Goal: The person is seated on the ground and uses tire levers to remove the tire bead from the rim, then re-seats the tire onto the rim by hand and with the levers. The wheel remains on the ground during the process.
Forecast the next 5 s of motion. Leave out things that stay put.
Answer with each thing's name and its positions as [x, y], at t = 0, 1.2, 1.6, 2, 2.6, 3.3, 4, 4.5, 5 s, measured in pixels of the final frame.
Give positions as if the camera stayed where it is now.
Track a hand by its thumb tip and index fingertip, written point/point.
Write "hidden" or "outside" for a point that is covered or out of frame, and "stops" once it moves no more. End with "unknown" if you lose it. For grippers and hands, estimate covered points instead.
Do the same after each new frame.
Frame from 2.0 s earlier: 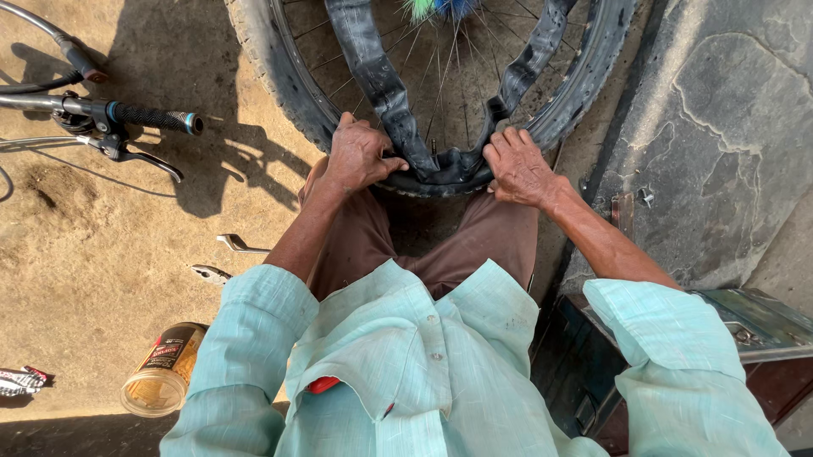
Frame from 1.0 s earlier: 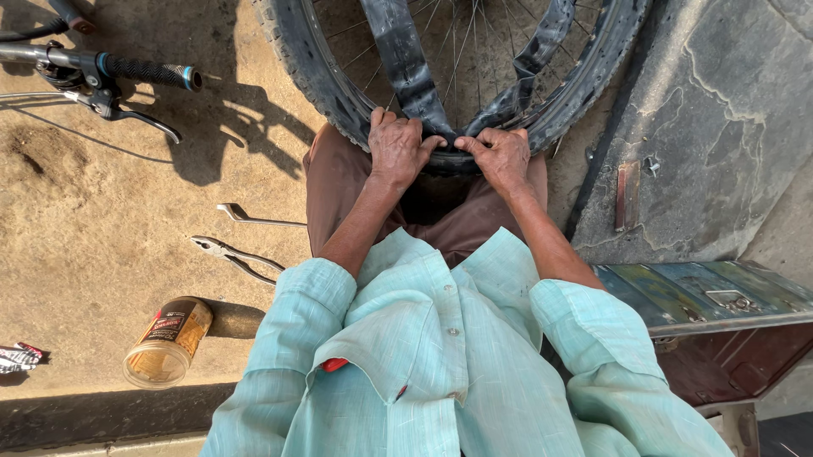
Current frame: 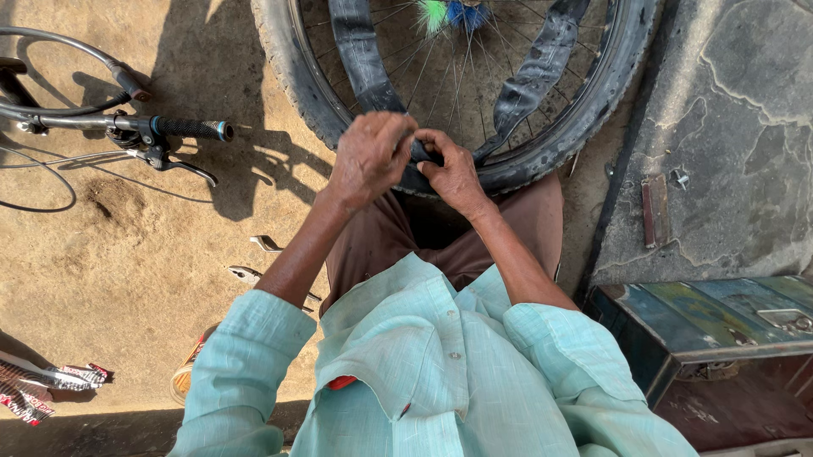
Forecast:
bicycle wheel with knobby tire and colorful hub brush: [455, 19] [462, 5] outside outside outside outside outside outside outside
black rubber inner tube: [429, 152] [411, 138] [410, 139] [380, 111] [447, 107] [444, 126] [439, 134] [458, 137] [463, 131]
left hand: [410, 137]/[409, 129] [366, 174]/[391, 132] [373, 161]/[396, 131] [359, 111]/[368, 97] [402, 163]/[422, 114] [414, 144]/[421, 130] [408, 151]/[414, 139] [408, 160]/[416, 148] [411, 159]/[420, 146]
right hand: [419, 165]/[418, 133] [429, 152]/[416, 142] [407, 170]/[411, 159] [374, 132]/[375, 114] [493, 128]/[472, 102] [475, 138]/[468, 130] [468, 128]/[468, 109] [499, 130]/[495, 101] [503, 117]/[497, 111]

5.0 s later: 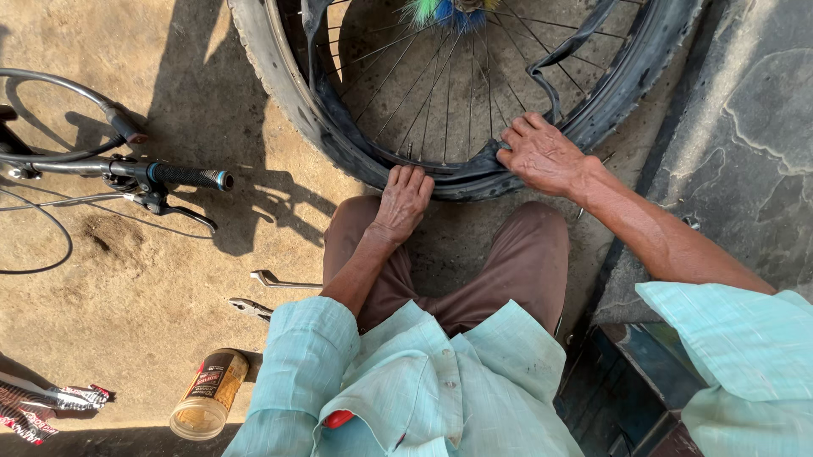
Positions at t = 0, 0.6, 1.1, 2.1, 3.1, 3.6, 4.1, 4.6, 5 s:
bicycle wheel with knobby tire and colorful hub brush: [460, 13] [461, 31] [465, 13] outside outside outside outside outside outside
black rubber inner tube: [470, 166] [504, 161] [479, 166] [358, 124] [374, 121] [382, 132] [399, 134] [377, 80] [358, 82]
left hand: [415, 190]/[425, 179] [426, 198]/[435, 174] [378, 178]/[384, 157] [428, 189]/[432, 154] outside [345, 77]/[341, 46] [367, 150]/[378, 131] [391, 160]/[405, 132] [396, 166]/[390, 133]
right hand: [512, 157]/[506, 149] [477, 202]/[482, 198] [401, 157]/[408, 154] [452, 133]/[452, 126] [439, 181]/[440, 159] [415, 168]/[423, 139] [413, 192]/[424, 151] [438, 175]/[432, 141] [431, 167]/[425, 134]

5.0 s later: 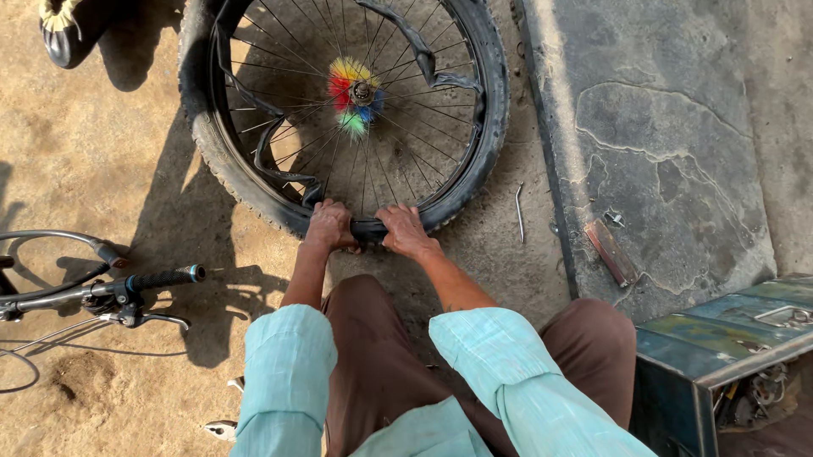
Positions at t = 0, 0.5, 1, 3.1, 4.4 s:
bicycle wheel with knobby tire and colorful hub brush: [356, 94] [351, 101] [352, 165] [322, 180] [322, 131]
black rubber inner tube: [309, 190] [304, 188] [297, 179] hidden [423, 155]
left hand: [358, 254]/[346, 229] [346, 256]/[346, 226] [342, 251]/[349, 209] [342, 235]/[336, 198] [327, 253]/[324, 205]
right hand: [384, 238]/[372, 213] [383, 245]/[378, 227] [438, 224]/[411, 191] [354, 194]/[355, 197] [605, 277]/[626, 260]

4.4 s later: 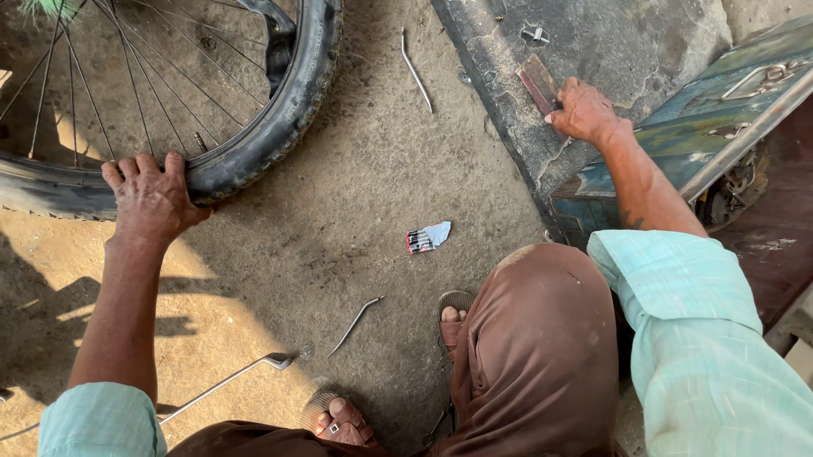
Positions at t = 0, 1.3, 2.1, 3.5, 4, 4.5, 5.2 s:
bicycle wheel with knobby tire and colorful hub brush: [108, 57] [211, 48] [206, 52] [239, 50] [225, 50] [219, 57] [218, 59]
black rubber inner tube: [277, 44] [277, 44] [335, 168] outside [392, 31] [397, 70] [286, 189]
reddish-brown rectangular block: [542, 89] [529, 143] stops
left hand: [216, 218]/[179, 161] [84, 236]/[112, 193] [316, 256]/[309, 207] [323, 260]/[298, 208] [212, 246]/[196, 261] [151, 219]/[144, 220] [262, 278]/[228, 200]
right hand: [546, 120]/[565, 90] [324, 123]/[268, 111] [358, 158]/[336, 138] [367, 216]/[358, 191] [290, 239]/[279, 233] [230, 255]/[194, 247] [337, 188]/[293, 192]

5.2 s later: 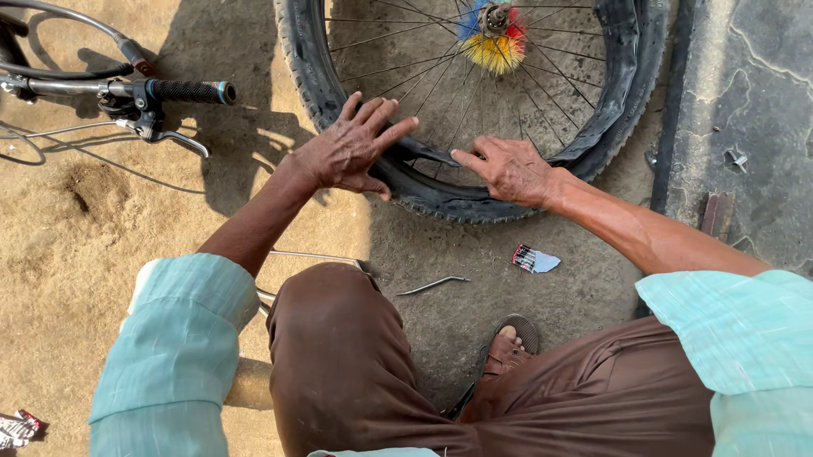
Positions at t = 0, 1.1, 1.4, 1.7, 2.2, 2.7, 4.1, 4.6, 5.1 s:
bicycle wheel with knobby tire and colorful hub brush: [489, 28] [485, 34] [484, 35] [486, 35] [481, 33] [480, 35] [485, 43] stops
black rubber inner tube: [434, 154] [602, 114] [603, 109] [605, 108] [595, 117] [591, 121] [561, 156] [555, 136] [554, 128]
left hand: [387, 202]/[411, 129] [402, 193]/[417, 176] [407, 214]/[424, 184] [413, 230]/[417, 185] [415, 185]/[411, 175] [346, 147]/[305, 151] [370, 200]/[387, 174] [378, 208]/[388, 181] [404, 232]/[404, 188]
right hand: [490, 175]/[458, 155] [483, 211]/[472, 192] [478, 233]/[482, 211] [456, 203]/[456, 187] [441, 213]/[434, 188] [438, 218]/[422, 188] [453, 191]/[434, 176] [444, 202]/[439, 195] [442, 238]/[454, 216]

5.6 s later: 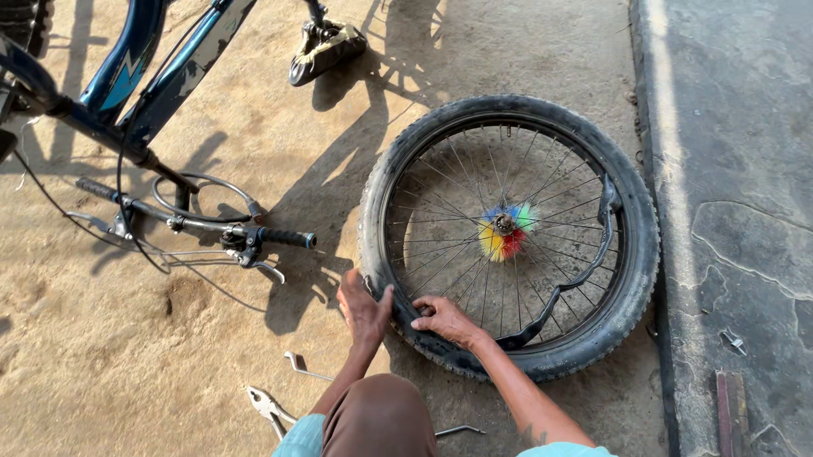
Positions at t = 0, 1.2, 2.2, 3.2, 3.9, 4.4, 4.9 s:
black rubber inner tube: [559, 289] [474, 315] [484, 337] [405, 271] [395, 258] [435, 312] [399, 283]
left hand: [394, 288]/[360, 271] [384, 208]/[359, 187] [443, 369]/[471, 340] [447, 368]/[471, 347] [468, 394]/[492, 348] [418, 310]/[410, 285] [407, 370]/[449, 323]
right hand: [418, 324]/[415, 305] [562, 272]/[547, 263] [524, 372]/[528, 347] [536, 384]/[522, 363] [527, 390]/[501, 342] [494, 357]/[494, 334] [495, 356]/[487, 348]

